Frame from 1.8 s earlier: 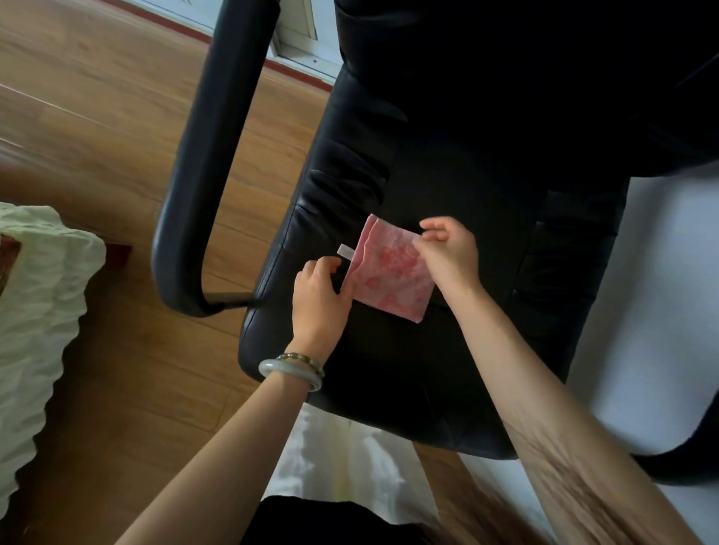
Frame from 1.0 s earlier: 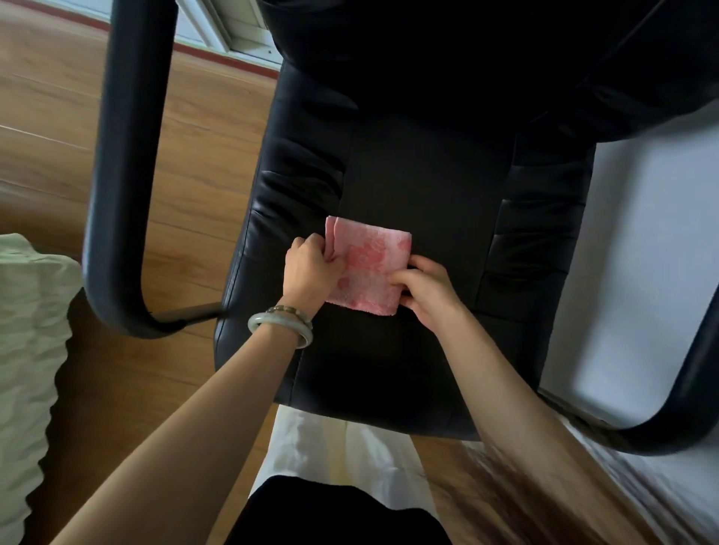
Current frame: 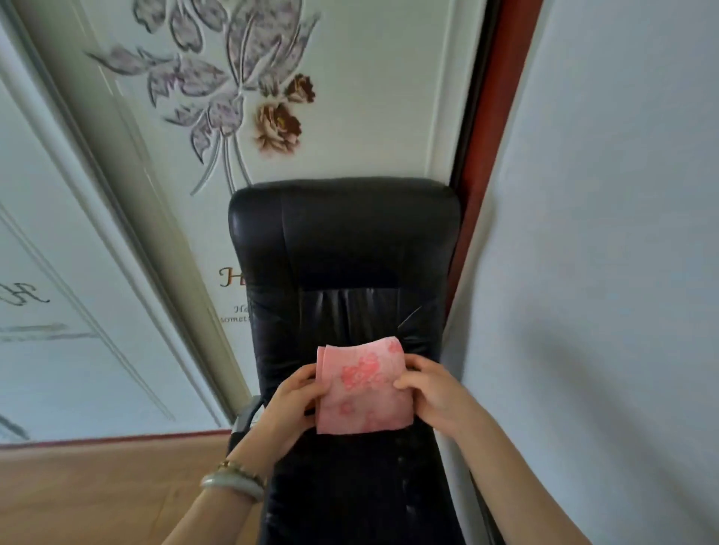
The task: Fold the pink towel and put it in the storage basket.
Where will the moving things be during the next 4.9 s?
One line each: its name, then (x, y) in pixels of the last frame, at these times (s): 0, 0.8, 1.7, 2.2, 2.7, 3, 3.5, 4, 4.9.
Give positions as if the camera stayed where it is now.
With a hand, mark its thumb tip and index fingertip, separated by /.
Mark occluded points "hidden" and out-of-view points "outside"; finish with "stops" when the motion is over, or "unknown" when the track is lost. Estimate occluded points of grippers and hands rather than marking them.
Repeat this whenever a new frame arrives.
left hand: (330, 388)/(338, 372) outside unknown

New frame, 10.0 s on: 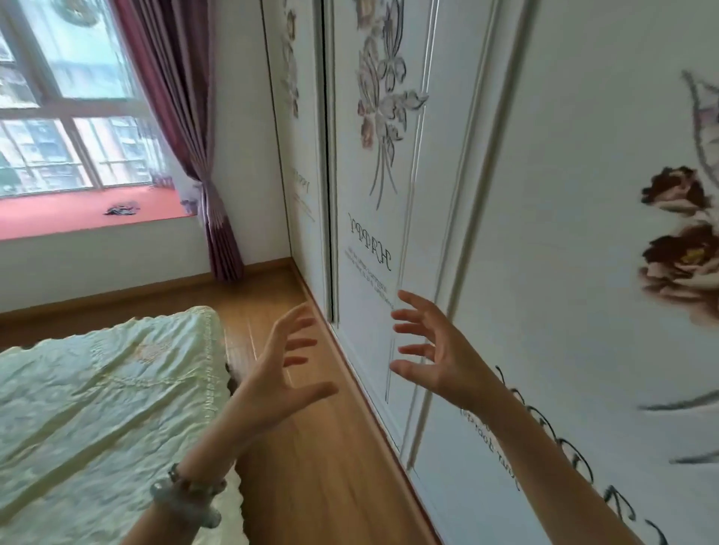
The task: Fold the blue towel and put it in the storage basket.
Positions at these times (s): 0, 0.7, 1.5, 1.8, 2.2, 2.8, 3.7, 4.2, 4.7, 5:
left hand: (342, 389)/(309, 302) (271, 241)/(241, 212) (211, 168)/(188, 151) (194, 155)/(172, 139) (165, 153)/(143, 136) (115, 147)/(95, 132) (78, 159)/(69, 149) (87, 191)/(87, 190) (103, 217)/(103, 213) (95, 207)/(95, 205)
right hand: (386, 365)/(396, 293) (298, 225)/(294, 191) (230, 159)/(227, 138) (210, 147)/(204, 129) (178, 147)/(169, 131) (128, 142)/(119, 127) (97, 153)/(91, 142) (113, 188)/(115, 187) (127, 214)/(127, 213) (129, 202)/(129, 203)

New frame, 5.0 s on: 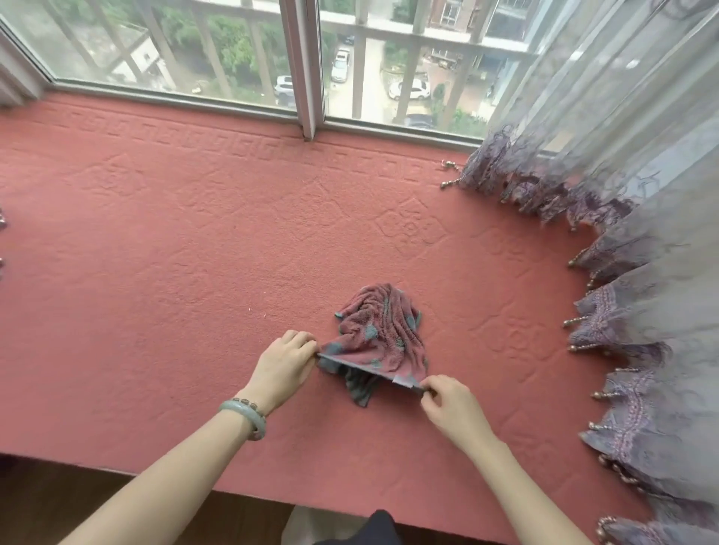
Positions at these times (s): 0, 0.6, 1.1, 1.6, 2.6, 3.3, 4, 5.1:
blue towel with pink dots: (376, 339) (386, 313) (388, 112) (386, 250) (345, 365) (345, 349) (345, 349) (344, 385)
left hand: (308, 365)/(309, 359) (196, 145)/(222, 127) outside (170, 219)/(195, 212) (282, 314)/(290, 312) (291, 319)/(301, 304) (274, 385)/(275, 392) (269, 401)/(274, 394)
right hand: (428, 394)/(422, 394) (633, 172)/(592, 163) unknown

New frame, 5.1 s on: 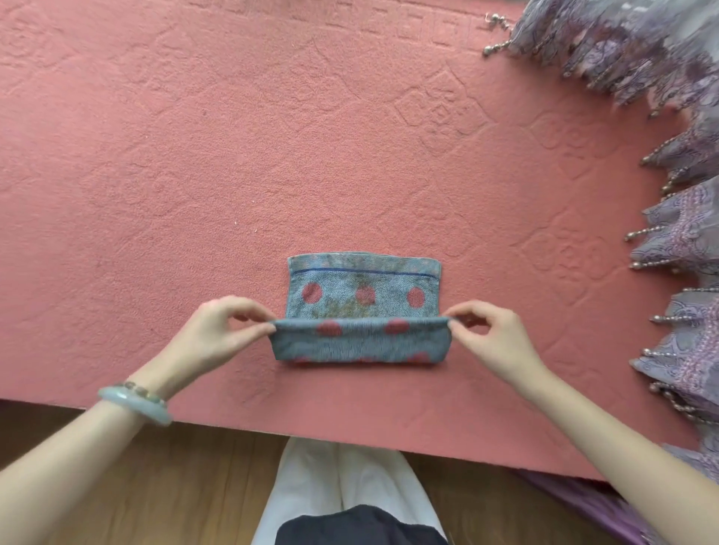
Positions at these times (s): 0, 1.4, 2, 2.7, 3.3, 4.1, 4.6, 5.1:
blue towel with pink dots: (362, 314) (360, 290) (364, 290) (366, 310) (360, 296) (359, 339) stops
left hand: (271, 334)/(276, 326) (294, 326)/(293, 316) (290, 311)/(298, 279) (290, 322)/(301, 311) (325, 226)/(318, 224) (321, 370)/(324, 366) (337, 369)/(329, 313) (343, 337)/(316, 288)
right hand: (450, 327)/(442, 319) (383, 327)/(379, 302) (318, 313)/(316, 303) (434, 323)/(432, 314) (403, 238)/(398, 235) (407, 364)/(399, 360) (373, 368)/(388, 323) (393, 326)/(398, 292)

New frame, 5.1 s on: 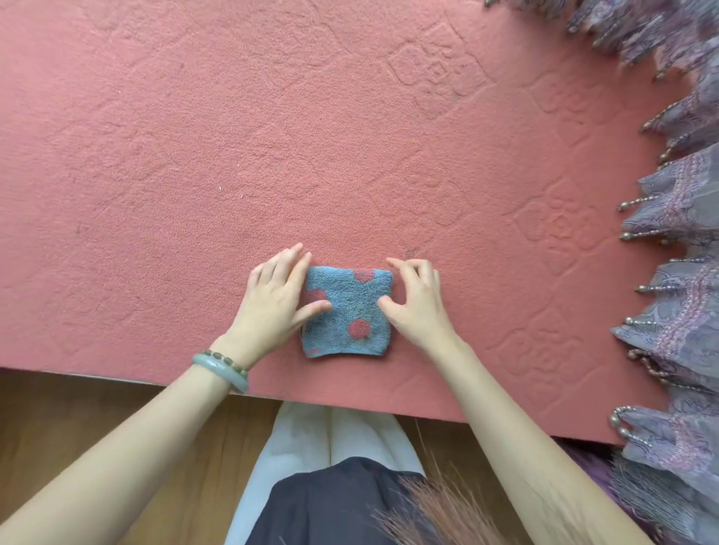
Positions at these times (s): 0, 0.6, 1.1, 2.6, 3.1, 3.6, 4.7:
blue towel with pink dots: (348, 311) (348, 319) (395, 301) hidden hidden hidden hidden
left hand: (332, 304)/(305, 256) (322, 306)/(322, 297) (357, 236)/(360, 248) unknown
right hand: (382, 295)/(388, 260) (376, 327)/(376, 308) (449, 308)/(452, 268) unknown

